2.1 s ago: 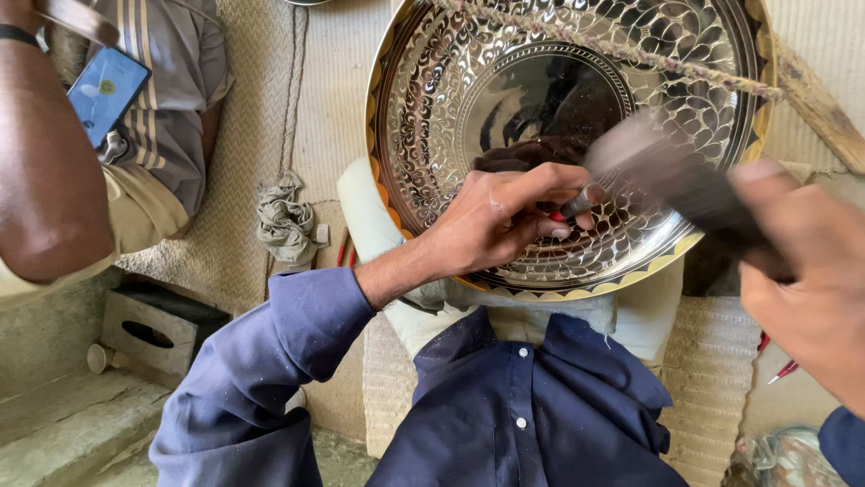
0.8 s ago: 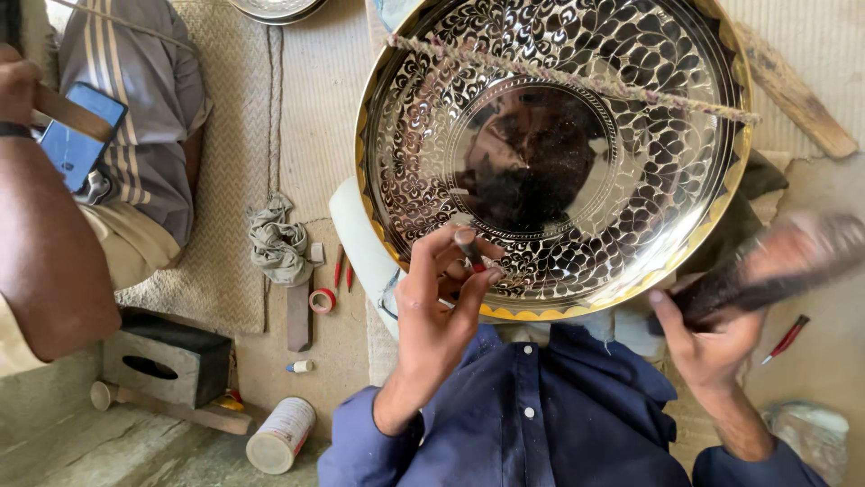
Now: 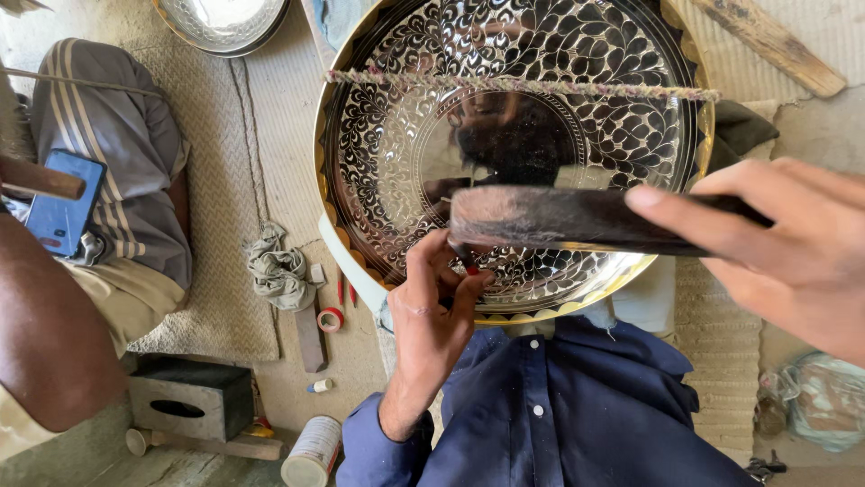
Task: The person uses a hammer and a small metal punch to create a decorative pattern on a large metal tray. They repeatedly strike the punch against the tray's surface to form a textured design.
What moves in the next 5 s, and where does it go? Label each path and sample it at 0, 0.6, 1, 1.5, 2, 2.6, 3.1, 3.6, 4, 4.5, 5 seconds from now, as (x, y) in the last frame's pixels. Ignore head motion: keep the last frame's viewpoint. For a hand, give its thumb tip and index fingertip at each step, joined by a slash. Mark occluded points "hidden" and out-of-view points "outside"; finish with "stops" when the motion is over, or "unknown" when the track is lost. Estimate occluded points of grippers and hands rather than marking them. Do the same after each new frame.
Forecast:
dark wooden mallet bar: (608, 221) (588, 210) (591, 213) (584, 175) (583, 214) (577, 212) (598, 152) (624, 190) (802, 202) (626, 242) (638, 222)
small metal punch with red band: (466, 258) (461, 253) (462, 254) (462, 253) (467, 259) (465, 258) (460, 255) (464, 247) (495, 253) stops
left hand: (479, 274)/(448, 232) (478, 271)/(449, 233) (479, 274)/(443, 229) (477, 276)/(449, 233) (477, 279)/(447, 228) (476, 278)/(450, 230) (475, 274)/(451, 236) (480, 274)/(458, 227) (492, 282)/(491, 229) (492, 284)/(495, 230) (496, 283)/(500, 229)
right hand: (705, 247)/(643, 189) (690, 220)/(596, 185) (706, 220)/(598, 183) (697, 225)/(596, 170) (685, 216)/(590, 185) (687, 214)/(583, 182) (672, 219)/(612, 133) (690, 279)/(648, 151) (705, 311)/(724, 265) (688, 302)/(661, 217) (694, 298)/(676, 205)

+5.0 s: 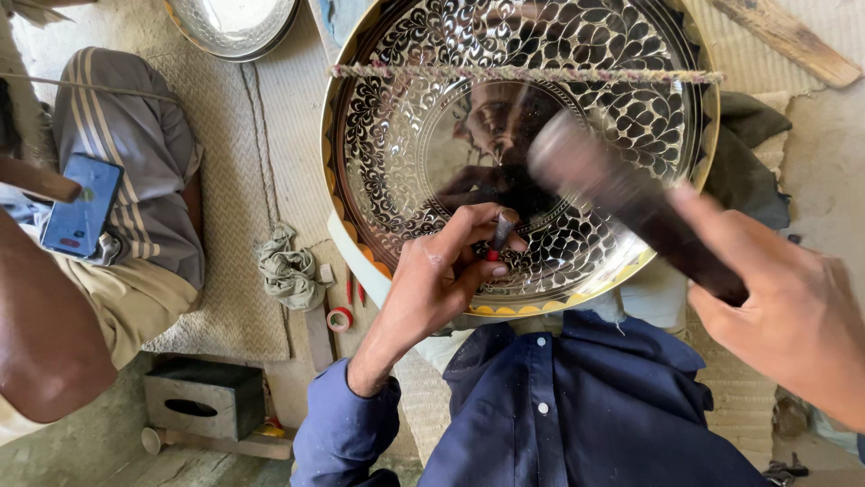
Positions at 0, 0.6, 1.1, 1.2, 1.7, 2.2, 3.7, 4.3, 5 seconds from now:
dark wooden mallet bar: (639, 207) (645, 201) (625, 229) (641, 206) (631, 224) (648, 182) (856, 73) (630, 128) (687, 81)
small metal punch with red band: (499, 238) (501, 238) (503, 241) (503, 239) (497, 235) (503, 234) (518, 197) (525, 198) (526, 194)
left hand: (497, 268)/(500, 213) (497, 267)/(505, 212) (495, 267)/(512, 212) (498, 268)/(511, 213) (492, 263)/(494, 214) (498, 267)/(501, 216) (526, 217)/(507, 175) (531, 217)/(524, 177) (527, 209)/(522, 173)
right hand: (697, 282)/(676, 188) (699, 278)/(672, 183) (710, 276)/(660, 194) (708, 272)/(672, 181) (711, 270)/(676, 195) (697, 254)/(681, 155) (790, 176)/(817, 174) (757, 166)/(711, 105) (734, 168)/(711, 71)

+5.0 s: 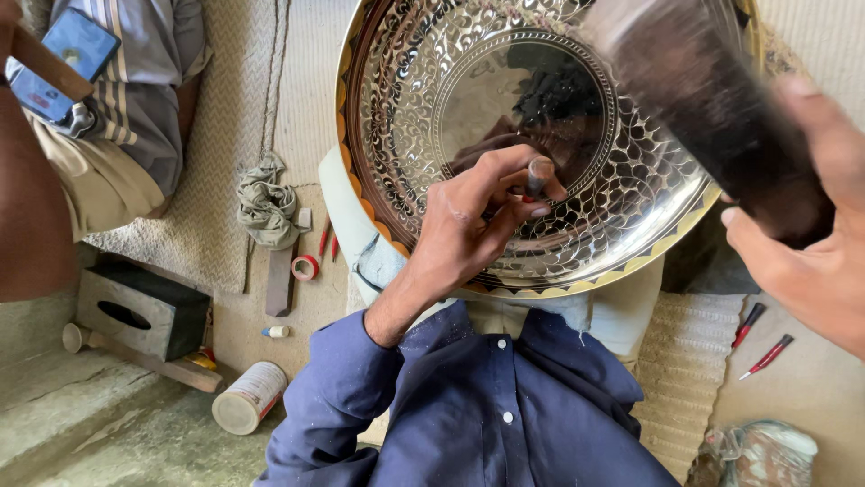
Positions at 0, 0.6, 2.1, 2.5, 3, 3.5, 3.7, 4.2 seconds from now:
dark wooden mallet bar: (716, 115) (728, 113) (801, 194) (754, 287) (802, 375) (762, 276) (763, 267) (734, 259)
small metal punch with red band: (535, 183) (537, 183) (519, 173) (580, 231) (584, 255) stops
left hand: (531, 200)/(539, 158) (525, 200)/(546, 155) (532, 199)/(528, 146) (565, 269)/(613, 214) (556, 283)/(627, 238) stops
right hand: (732, 211)/(744, 107) (747, 214)/(760, 105) (707, 256)/(767, 214) (660, 326)/(722, 297) (711, 341)/outside (687, 319)/(740, 281) (693, 318)/(753, 271) (722, 305)/(766, 260)

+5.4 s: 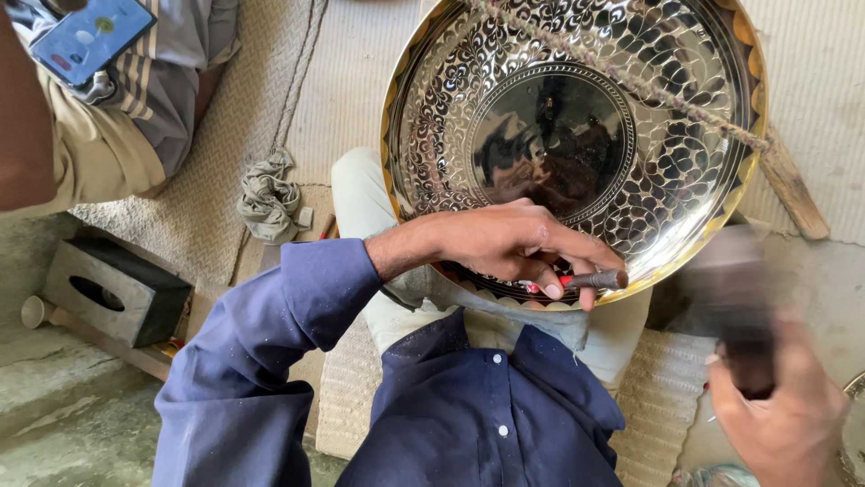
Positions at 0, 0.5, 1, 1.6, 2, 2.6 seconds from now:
dark wooden mallet bar: (737, 308) (791, 360) (726, 309) (732, 270) (749, 257) (748, 256)
small metal punch with red band: (589, 280) (588, 271) stops
left hand: (561, 303)/(633, 269) (553, 285)/(626, 256) (562, 292)/(607, 238) (557, 292)/(603, 243) (564, 297)/(612, 242) (564, 292)/(616, 246)
right hand: (718, 361)/(782, 306) (711, 350)/(744, 344) (640, 335)/(711, 314) (705, 333)/(780, 268) (713, 334)/(801, 242) (705, 336)/(757, 260)

